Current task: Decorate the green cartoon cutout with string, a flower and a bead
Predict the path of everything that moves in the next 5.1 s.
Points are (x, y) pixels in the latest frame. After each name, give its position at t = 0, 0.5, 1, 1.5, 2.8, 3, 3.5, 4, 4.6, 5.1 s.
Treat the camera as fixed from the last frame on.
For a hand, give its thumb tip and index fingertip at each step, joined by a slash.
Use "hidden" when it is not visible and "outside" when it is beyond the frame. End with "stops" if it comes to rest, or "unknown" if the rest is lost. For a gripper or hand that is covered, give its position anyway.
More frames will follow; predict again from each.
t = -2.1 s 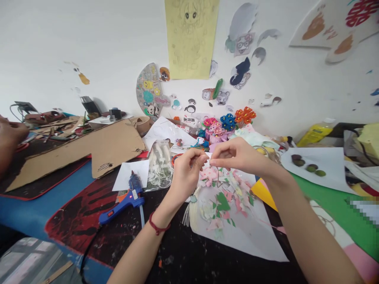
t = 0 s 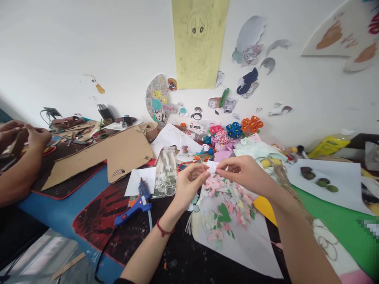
green cartoon cutout: (193, 204) (193, 204) (193, 204) (192, 197) (256, 214) stops
short piece of brown twine: hidden hidden (218, 256) outside (278, 274) outside (256, 272) (252, 255) (240, 244) (241, 245)
left hand: (209, 171)/(206, 168) (212, 198)/(213, 200) (206, 243)/(202, 232) (191, 203)/(183, 200) (228, 202)/(230, 197) (213, 204)/(215, 205) (214, 202)/(211, 206) (215, 202)/(211, 205) (199, 192)/(199, 194) (169, 189)/(168, 188)
right hand: (218, 172)/(218, 177) (213, 196)/(214, 203) (225, 259)/(225, 252) outside (305, 271)/(306, 281) (292, 258)/(292, 264) (279, 259)/(277, 255) (275, 259)/(274, 256) (260, 243)/(257, 239) (258, 243)/(255, 238)

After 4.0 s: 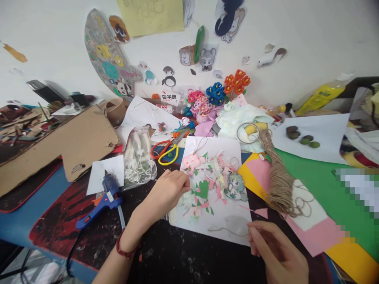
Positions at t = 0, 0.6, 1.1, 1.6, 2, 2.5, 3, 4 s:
green cartoon cutout: (235, 186) (235, 186) (235, 186) (235, 186) (235, 186) (239, 188) (238, 176) (137, 157)
short piece of brown twine: (228, 230) (216, 221) (217, 224) (232, 245) (244, 246) hidden hidden hidden
left hand: (189, 185)/(186, 188) (167, 179)/(169, 180) (130, 182)/(131, 180) (73, 199)/(74, 189) (172, 191)/(175, 193) (235, 197)/(231, 186) (237, 183)/(234, 189) (135, 169)/(134, 169)
right hand: (250, 232)/(250, 227) (236, 218)/(233, 213) (234, 219)/(232, 214) (253, 226)/(255, 223) (261, 226)/(263, 222) (335, 280)/(326, 283) outside (300, 273)/(291, 278)

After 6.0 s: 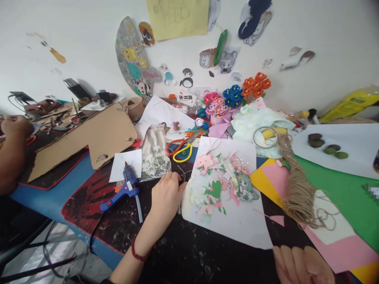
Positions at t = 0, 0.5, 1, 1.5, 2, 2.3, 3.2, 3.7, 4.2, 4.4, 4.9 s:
short piece of brown twine: hidden hidden (231, 213) (238, 216) (265, 228) (261, 226) (262, 231) (259, 233) (256, 231) (256, 231) (265, 246)
thin white string: (184, 177) (178, 171) (190, 177) (222, 181) (243, 185) (239, 180) (253, 189) (249, 195) (234, 173) (234, 173) (252, 199)
left hand: (182, 181)/(178, 183) (178, 172)/(177, 176) (186, 164)/(184, 170) (225, 177)/(219, 182) (241, 180)/(240, 184) (241, 182)/(242, 181) (250, 192)/(254, 187) (248, 193)/(247, 196) (246, 191)/(244, 195) (247, 192)/(245, 195) (247, 197)/(250, 198)

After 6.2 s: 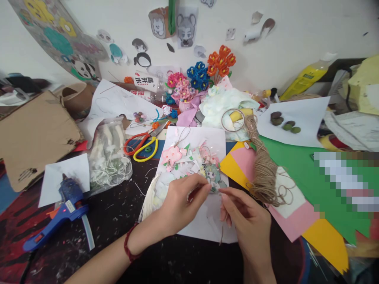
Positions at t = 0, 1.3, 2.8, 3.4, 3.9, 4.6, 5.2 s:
short piece of brown twine: (222, 230) (241, 252) (230, 217) hidden hidden hidden hidden
thin white string: (211, 187) (220, 198) (212, 197) (213, 205) (212, 209) (212, 211) (217, 225)
left hand: (209, 186)/(208, 194) (221, 203)/(220, 198) (210, 185)/(211, 189) (212, 185)/(213, 188) (213, 186)/(213, 189) (213, 186)/(213, 190) (209, 191)/(210, 200)
right hand: (222, 197)/(219, 192) (226, 203)/(225, 210) (227, 195)/(226, 195) (222, 192)/(219, 193) (222, 192)/(220, 189) (224, 192)/(221, 192) (225, 187)/(225, 179)

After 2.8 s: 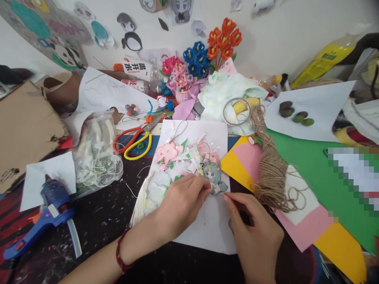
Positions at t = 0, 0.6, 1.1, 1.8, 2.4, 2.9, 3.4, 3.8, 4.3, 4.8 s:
green cartoon cutout: (213, 177) (213, 177) (213, 177) (213, 177) (212, 176) (214, 177) (226, 185) (215, 181) (155, 158) (166, 167)
thin white string: (210, 202) (211, 211) (210, 216) (209, 218) (215, 234) (208, 241) (203, 247) outside (92, 252) (106, 208)
left hand: (209, 189)/(209, 193) (211, 188)/(211, 191) (212, 188)/(211, 192) (212, 189)/(212, 193) (208, 194)/(208, 204) (206, 198)/(205, 209) (205, 201)/(211, 201) (180, 224)/(184, 215) (111, 202)/(110, 204) (132, 191)/(135, 194)
right hand: (228, 199)/(226, 198) (222, 195)/(219, 196) (222, 195)/(220, 192) (224, 195)/(221, 195) (225, 189)/(226, 180) (218, 190)/(224, 179) (220, 194)/(219, 185) (193, 206)/(200, 181) (140, 179)/(148, 169) (150, 184)/(155, 176)

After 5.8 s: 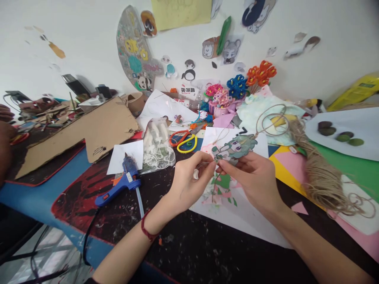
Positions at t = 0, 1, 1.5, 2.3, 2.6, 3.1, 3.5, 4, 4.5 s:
green cartoon cutout: (237, 147) (235, 150) (235, 150) (237, 158) (237, 165) (239, 165) (239, 165) (236, 162) (241, 159)
thin white string: (198, 174) (200, 209) (201, 208) (213, 221) (218, 229) (227, 228) (229, 229) (227, 219) (227, 215)
left hand: (215, 165)/(213, 168) (212, 168)/(214, 170) (212, 167)/(214, 169) (212, 169)/(215, 175) (211, 172)/(216, 177) (214, 174)/(217, 175) (213, 176)/(217, 175) (214, 173)/(217, 174) (220, 176)/(219, 180)
right hand: (221, 161)/(223, 159) (217, 168)/(219, 157) (218, 169)/(220, 158) (217, 167)/(222, 166) (218, 168)/(222, 173) (217, 168)/(222, 170) (215, 170)/(220, 169) (216, 166)/(221, 168) (218, 166)/(221, 168)

